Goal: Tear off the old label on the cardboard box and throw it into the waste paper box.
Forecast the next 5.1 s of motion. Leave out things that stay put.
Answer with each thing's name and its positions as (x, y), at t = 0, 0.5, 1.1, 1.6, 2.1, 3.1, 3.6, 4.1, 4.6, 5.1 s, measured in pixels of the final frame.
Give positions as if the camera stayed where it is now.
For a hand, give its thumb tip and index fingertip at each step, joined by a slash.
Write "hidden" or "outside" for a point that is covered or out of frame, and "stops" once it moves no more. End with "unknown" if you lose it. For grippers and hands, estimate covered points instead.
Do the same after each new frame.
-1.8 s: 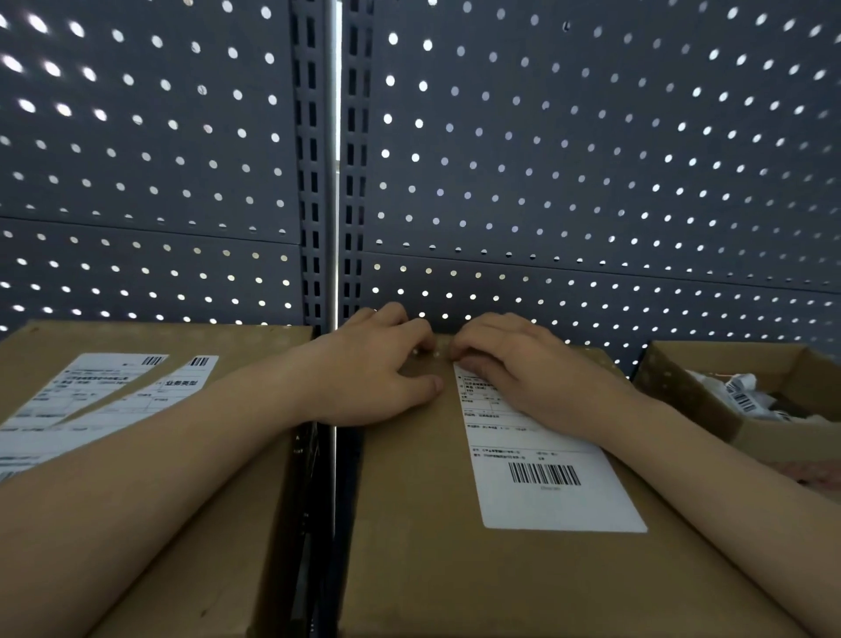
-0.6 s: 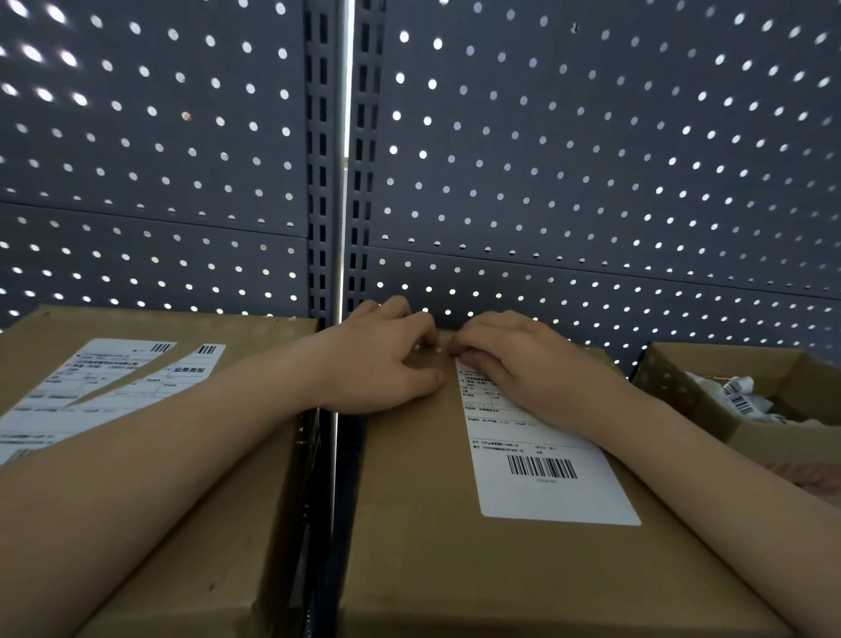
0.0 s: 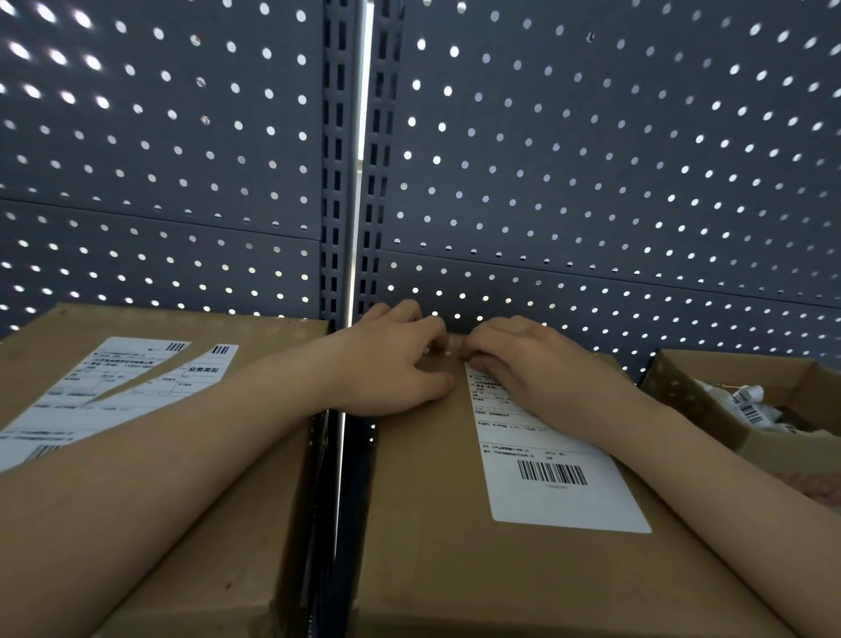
right hand: (472, 359)/(462, 358) (474, 356)/(464, 353) (470, 354)/(464, 359) (465, 350)/(457, 356) (468, 355)/(459, 350) (471, 352)/(469, 353) (468, 350)/(478, 351) (477, 353)/(482, 360) (486, 352)/(468, 322) (495, 355)/(500, 364)

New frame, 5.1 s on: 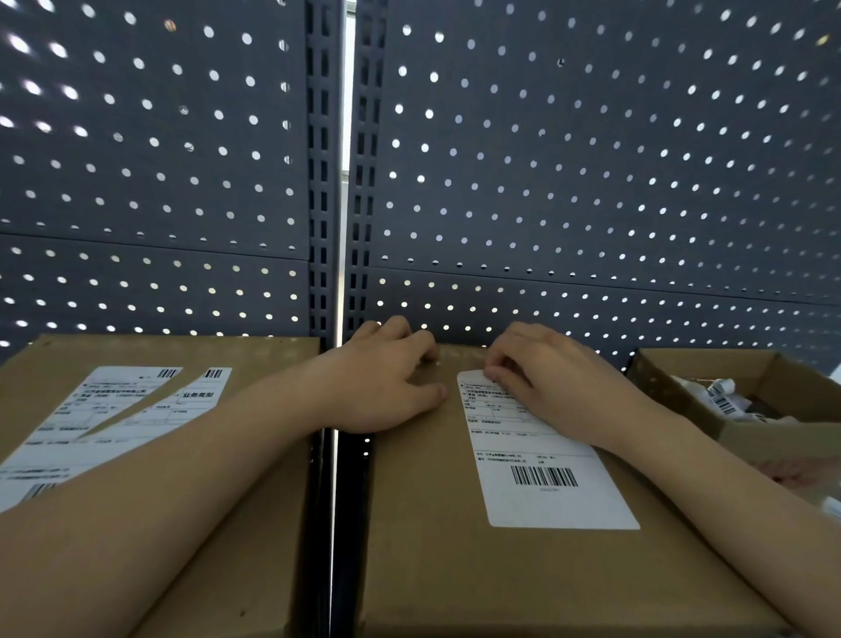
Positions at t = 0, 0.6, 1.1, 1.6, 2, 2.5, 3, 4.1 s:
left hand: (448, 385)/(440, 357) (451, 383)/(445, 354) (479, 434)/(446, 364) (484, 441)/(446, 361) (462, 412)/(446, 360) (470, 415)/(448, 361) (467, 409)/(448, 361) (455, 397)/(446, 357)
right hand: (486, 365)/(492, 373) (492, 366)/(497, 372) (499, 369)/(510, 381) (510, 369)/(512, 373) (507, 374)/(509, 377) (509, 380)/(502, 387) (514, 379)/(505, 388) (525, 374)/(516, 386)

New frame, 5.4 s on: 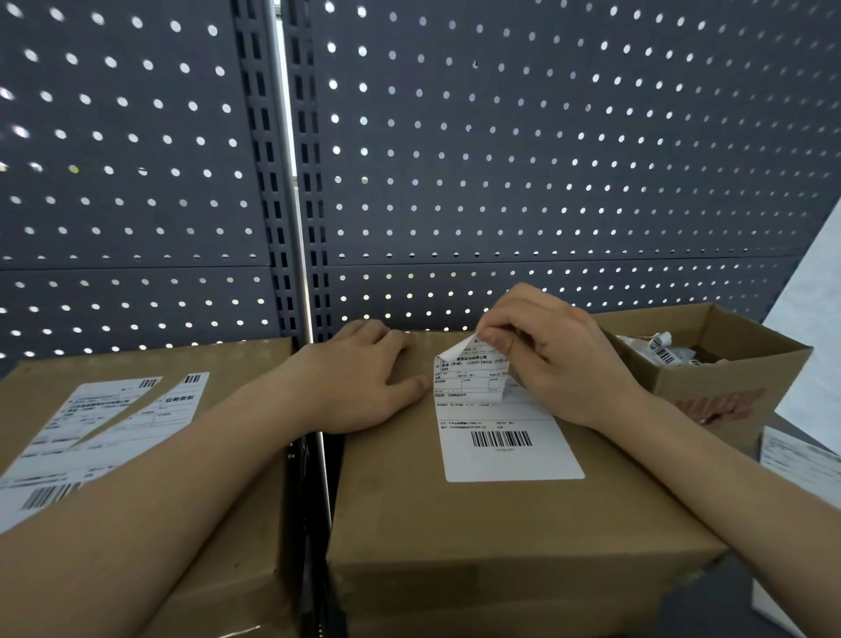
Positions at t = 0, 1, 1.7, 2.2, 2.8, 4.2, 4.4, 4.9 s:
white shipping label: (494, 414) (491, 391) (532, 300) (566, 350) (575, 322) (559, 354) (560, 383) (561, 418)
left hand: (432, 374)/(413, 336) (431, 381)/(416, 337) (431, 380)/(412, 339) (430, 380)/(411, 340) (429, 382)/(411, 341) (428, 384)/(410, 342) (429, 383)/(410, 340) (464, 404)/(453, 371)
right hand: (488, 324)/(478, 334) (519, 277)/(512, 297) (560, 234)/(561, 267) (528, 302)/(555, 269) (528, 308)/(565, 340) (566, 335)/(536, 275) (575, 352)/(509, 312) (526, 413)/(509, 382)

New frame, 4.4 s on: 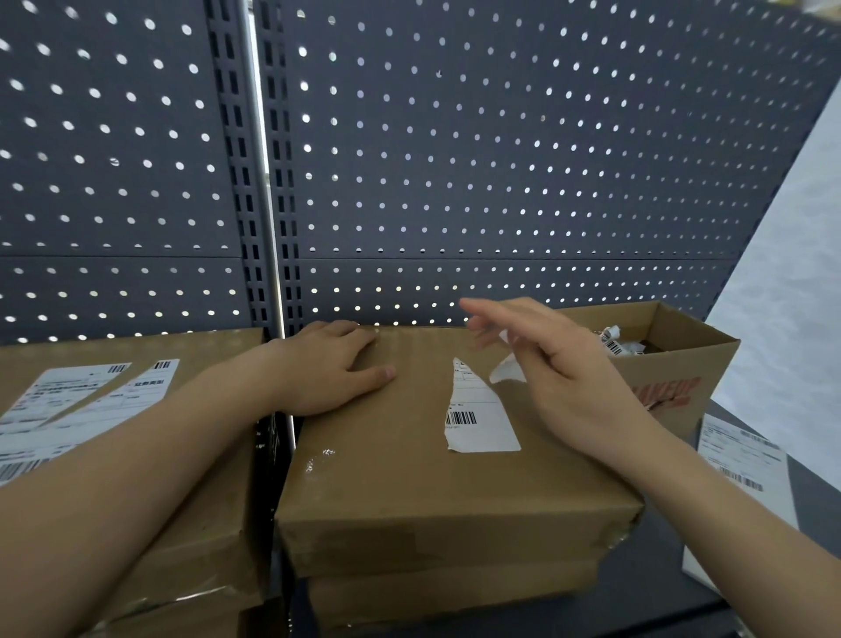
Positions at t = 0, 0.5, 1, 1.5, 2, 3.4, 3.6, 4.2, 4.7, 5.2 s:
white shipping label: (510, 366) (507, 395) (477, 412) (480, 413) (475, 407) (517, 380) (519, 373) (519, 363) (523, 357) (530, 346)
left hand: (394, 369)/(378, 331) (425, 387)/(417, 359) (423, 388)/(403, 373) (423, 389)/(403, 380) stops
right hand: (524, 339)/(464, 301) (474, 390)/(462, 364) (446, 442)/(451, 445) (467, 413)/(482, 432) (461, 453)/(474, 450) (548, 359)/(542, 378) (553, 352)/(545, 370) (561, 340)/(546, 357) (566, 334)/(549, 351) (583, 316)/(566, 333)

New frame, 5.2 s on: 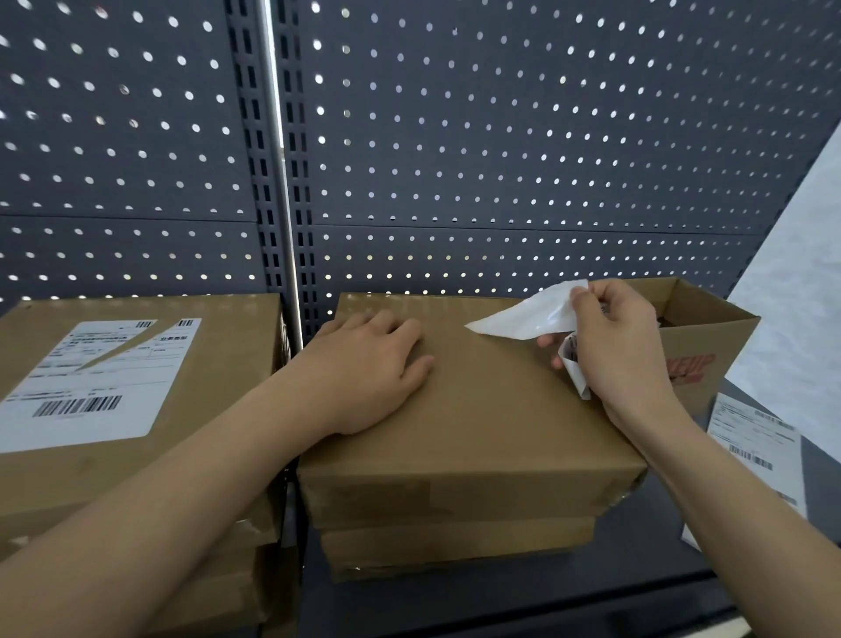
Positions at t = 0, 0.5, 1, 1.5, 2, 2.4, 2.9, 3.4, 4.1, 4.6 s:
white shipping label: (539, 314) (550, 309) (547, 311) (578, 322) (586, 309) (583, 314) (597, 312) (625, 275) (620, 315) (624, 313)
left hand: (431, 355)/(413, 345) (431, 353)/(415, 341) (432, 349)/(413, 341) (462, 364)/(429, 336) (472, 355)/(436, 340) (497, 344)/(471, 335) (493, 346)/(478, 334) (496, 347)/(481, 334) (499, 349)/(480, 334) (523, 347)/(502, 338)
right hand: (593, 285)/(576, 302) (590, 294)/(555, 273) (580, 315)/(544, 278) (571, 276)/(581, 318) (586, 297)/(609, 224) (592, 291)/(585, 273) (603, 291)/(607, 271) (655, 271)/(635, 257) (615, 299)/(616, 312) (647, 284)/(625, 284)

